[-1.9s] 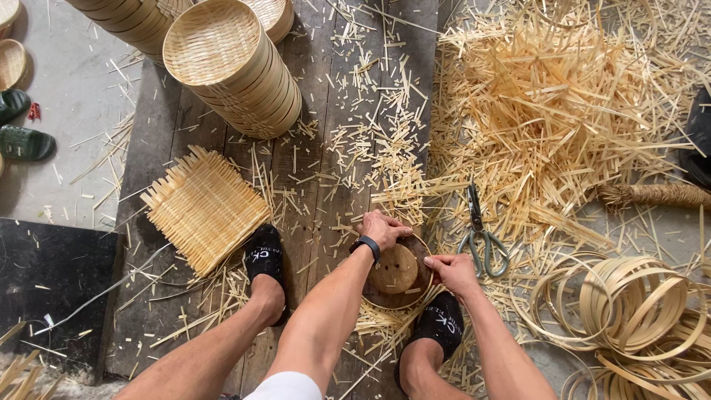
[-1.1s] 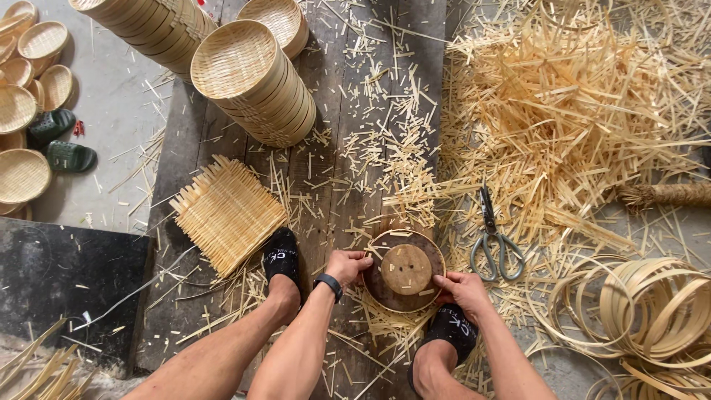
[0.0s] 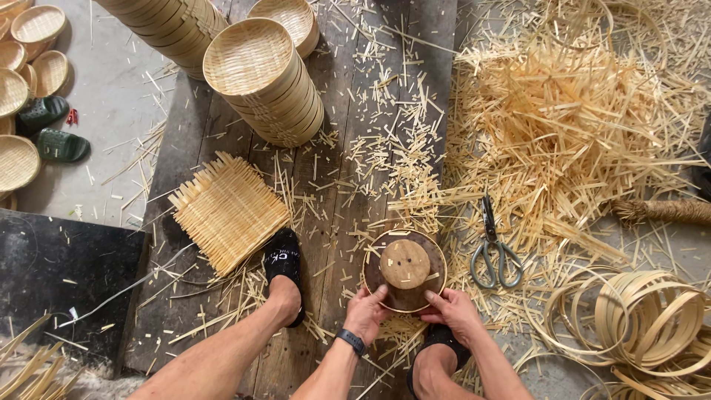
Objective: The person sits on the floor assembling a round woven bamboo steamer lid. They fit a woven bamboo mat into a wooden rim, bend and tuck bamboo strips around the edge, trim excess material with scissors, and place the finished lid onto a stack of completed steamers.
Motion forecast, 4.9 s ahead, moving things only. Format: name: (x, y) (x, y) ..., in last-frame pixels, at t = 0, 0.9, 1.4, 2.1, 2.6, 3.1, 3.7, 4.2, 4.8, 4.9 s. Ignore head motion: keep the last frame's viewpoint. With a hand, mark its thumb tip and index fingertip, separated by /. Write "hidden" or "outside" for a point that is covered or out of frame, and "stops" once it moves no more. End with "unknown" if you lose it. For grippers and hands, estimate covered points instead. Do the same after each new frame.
round woven bamboo lid: (404, 271) (404, 245) (353, 238) (391, 267) (390, 242) (391, 240) (246, 48) stops
round dark wooden mold with knob: (404, 269) (421, 254) (448, 271) (436, 263) (416, 265) stops
left hand: (385, 292)/(383, 283) (390, 255)/(392, 239) (305, 222)/(326, 241) (370, 227)/(366, 220) (389, 289)/(401, 275) (384, 287)/(394, 274) (251, 81)/(262, 84) (256, 92)/(256, 101) (265, 244)/(244, 216) (258, 243)/(240, 215)
right hand: (427, 294)/(421, 296) (408, 271)/(443, 246) (469, 277)/(449, 267) (445, 286)/(430, 295) (450, 286)/(443, 285) (446, 286)/(442, 289) (454, 291)/(449, 294) stops

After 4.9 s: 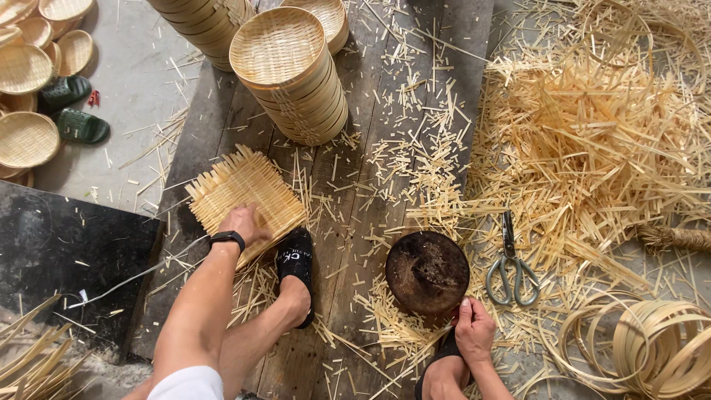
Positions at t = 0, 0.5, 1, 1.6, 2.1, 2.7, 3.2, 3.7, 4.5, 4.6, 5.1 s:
woven bamboo mat: (247, 203) (246, 200) (247, 201) (286, 192) (438, 280) (409, 269) (406, 270) (401, 277) stops
thin bamboo rim hoop: hidden hidden hidden hidden hidden hidden hidden hidden (666, 294) (592, 288) (480, 375)
left hand: (269, 238)/(253, 207) (264, 244)/(253, 221) (262, 242)/(254, 225) (284, 203)/(281, 213) (395, 278)/(374, 245) (366, 262)/(360, 256) (365, 261)/(361, 252) (347, 238)/(327, 227) (425, 246)/(422, 233) (503, 309)/(507, 283) (458, 247)/(466, 302)
right hand: (464, 301)/(457, 304) (462, 297)/(454, 301) (463, 299)/(456, 297) (473, 294)/(461, 292) (461, 280)/(466, 272) (439, 274)/(440, 265) (488, 280)/(506, 271) (549, 340)/(573, 328) (677, 331)/(681, 327) (632, 336)/(633, 316) (457, 318)/(451, 302)

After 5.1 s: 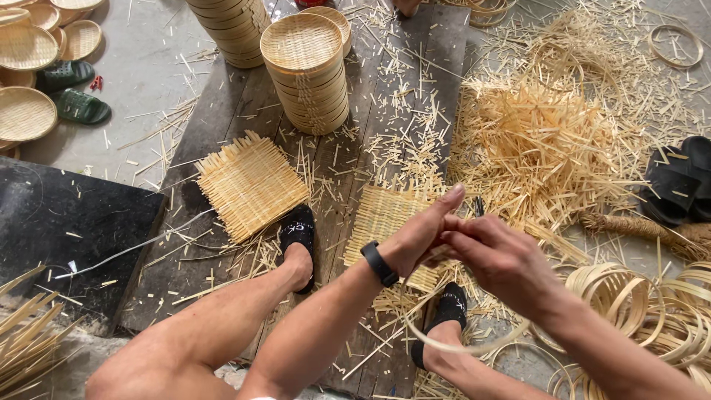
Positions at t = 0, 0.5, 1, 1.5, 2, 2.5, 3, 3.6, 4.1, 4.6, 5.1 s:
thin bamboo rim hoop: (471, 294) (464, 298) (437, 245) (435, 236) (428, 240) (431, 219) (413, 205) (414, 224) (399, 236) (394, 240) (392, 240)
left hand: (453, 192)/(458, 240) (429, 201)/(423, 244) (400, 185)/(403, 207) (394, 181)/(391, 204) (395, 185)/(394, 205) (383, 175)/(382, 198) (352, 162)/(374, 175) (365, 189)/(363, 211) (363, 217)/(360, 211) (359, 224)/(355, 219) (358, 227)/(353, 225)
right hand: (452, 253)/(447, 239) (429, 239)/(431, 230) (494, 206)/(475, 217) (496, 201)/(476, 217) (486, 203)/(479, 230) (495, 190)/(491, 220) (470, 200)/(452, 195) (465, 189)/(455, 207) (436, 242)/(439, 235) (433, 245)/(436, 240) (429, 241)/(432, 239)

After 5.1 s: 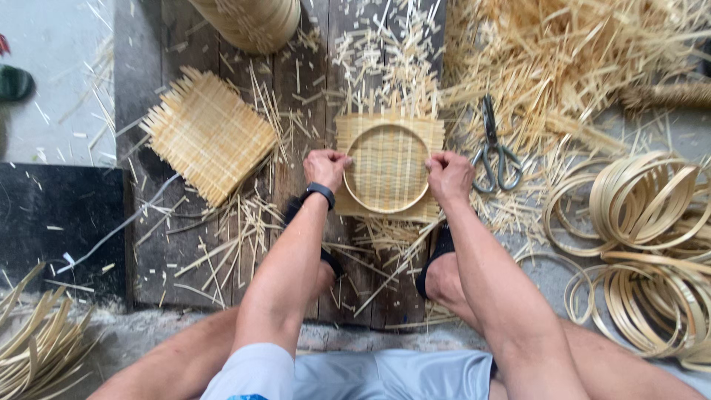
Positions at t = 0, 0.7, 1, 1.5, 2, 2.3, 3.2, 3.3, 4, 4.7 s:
round dark wooden mold with knob: hidden hidden hidden hidden hidden hidden (392, 169) (394, 170) (399, 169) (407, 175)
woven bamboo mat: (389, 166) (389, 166) (389, 166) (404, 162) (393, 175) (393, 179) (418, 139) (418, 139) (417, 140) (426, 144)
thin bamboo rim hoop: (388, 168) (393, 169) (392, 170) (402, 175) (393, 177) (394, 180) (393, 170) (394, 172) (399, 171) (407, 176)
green-handled metal scissors: (492, 147) (492, 147) (492, 147) (492, 147) (492, 147) (492, 147) (492, 146) (492, 145) (488, 199) (463, 169)
left hand: (348, 160)/(343, 158) (354, 159)/(348, 156) (353, 159)/(347, 154) (393, 136)/(394, 134) (392, 135)/(394, 137) (391, 134)/(392, 139) (388, 214)/(394, 204) (395, 199)/(395, 179) (415, 186)/(410, 139) (416, 196)/(403, 144)
right hand: (430, 160)/(434, 158) (431, 161)/(436, 159) (429, 161)/(434, 156) (370, 214)/(371, 174) (402, 140)/(404, 130) (408, 139)/(409, 144) (488, 181)/(497, 173) (478, 177)/(503, 162) (476, 220)/(493, 214) (466, 191)/(491, 184)

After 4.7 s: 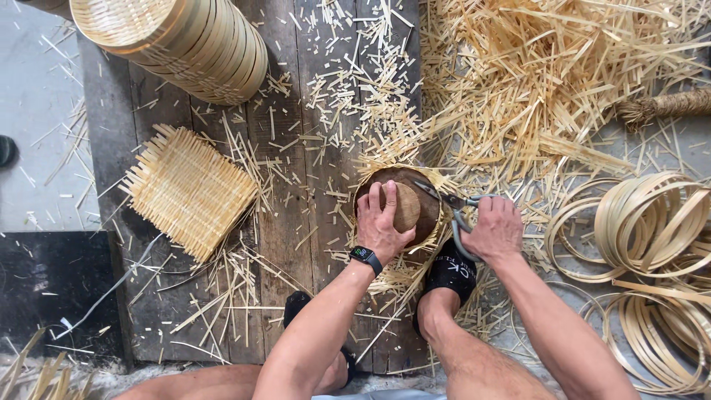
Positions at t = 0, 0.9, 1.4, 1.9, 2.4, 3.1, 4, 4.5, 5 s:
round dark wooden mold with knob: (399, 208) (392, 210) (390, 210) (385, 206) (384, 203) (381, 203) (388, 207) (385, 203) (383, 203)
woven bamboo mat: (416, 174) (404, 173) (377, 174) (373, 174) (389, 171) (404, 173) hidden hidden hidden
thin bamboo rim hoop: (399, 209) (392, 211) (390, 211) (385, 208) (384, 205) (381, 203) (388, 207) (385, 203) (383, 203)
green-handled metal scissors: (454, 206) (453, 203) (451, 198) (449, 192) (441, 190) (445, 192) (438, 188) (443, 190) (446, 191)
left hand: (411, 229)/(390, 180) (403, 236)/(398, 181) (391, 238)/(410, 188) (412, 227)/(385, 177) (412, 219)/(379, 174) (396, 232)/(395, 179) (402, 239)/(410, 194) (403, 229)/(394, 181) (394, 233)/(401, 191)
right hand: (463, 219)/(488, 210) (469, 215)/(483, 200) (474, 210)/(484, 203) (466, 213)/(483, 194) (455, 209)/(473, 188) (459, 209)/(478, 191) stops

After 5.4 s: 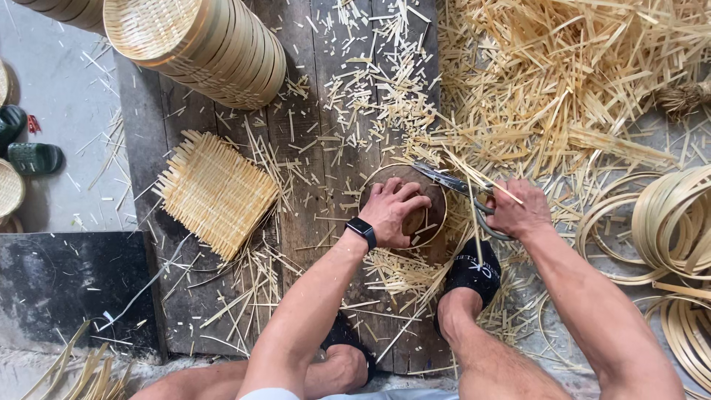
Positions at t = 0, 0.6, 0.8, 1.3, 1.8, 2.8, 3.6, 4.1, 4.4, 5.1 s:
round dark wooden mold with knob: (404, 206) (403, 207) (403, 207) (412, 216) (411, 214) (415, 201) (442, 218) (512, 208) (513, 207) (518, 208)
woven bamboo mat: hidden hidden hidden hidden hidden hidden (415, 204) (383, 192) (384, 176) outside
thin bamboo rim hoop: (404, 206) (403, 207) (403, 207) (412, 216) (411, 214) (415, 201) (415, 204) (383, 192) (384, 176) outside
green-handled metal scissors: (467, 189) (475, 182) (524, 166) stops
left hand: (404, 244)/(427, 201) (401, 244)/(426, 209) (407, 184)/(395, 162) (420, 172)/(412, 172) (378, 201)/(371, 198) (393, 219)/(393, 215) (386, 194)/(399, 191) (432, 206)/(411, 180) (394, 221)/(402, 205) (167, 42)/(186, 33)
right hand: (490, 204)/(501, 195) (483, 202)/(505, 205) (509, 194)/(546, 181) (448, 204)/(449, 205) (447, 217)/(446, 216) (447, 218)/(447, 221) (459, 213)/(454, 196) (491, 211)/(531, 180) (491, 210)/(530, 179) (497, 213)/(535, 180)

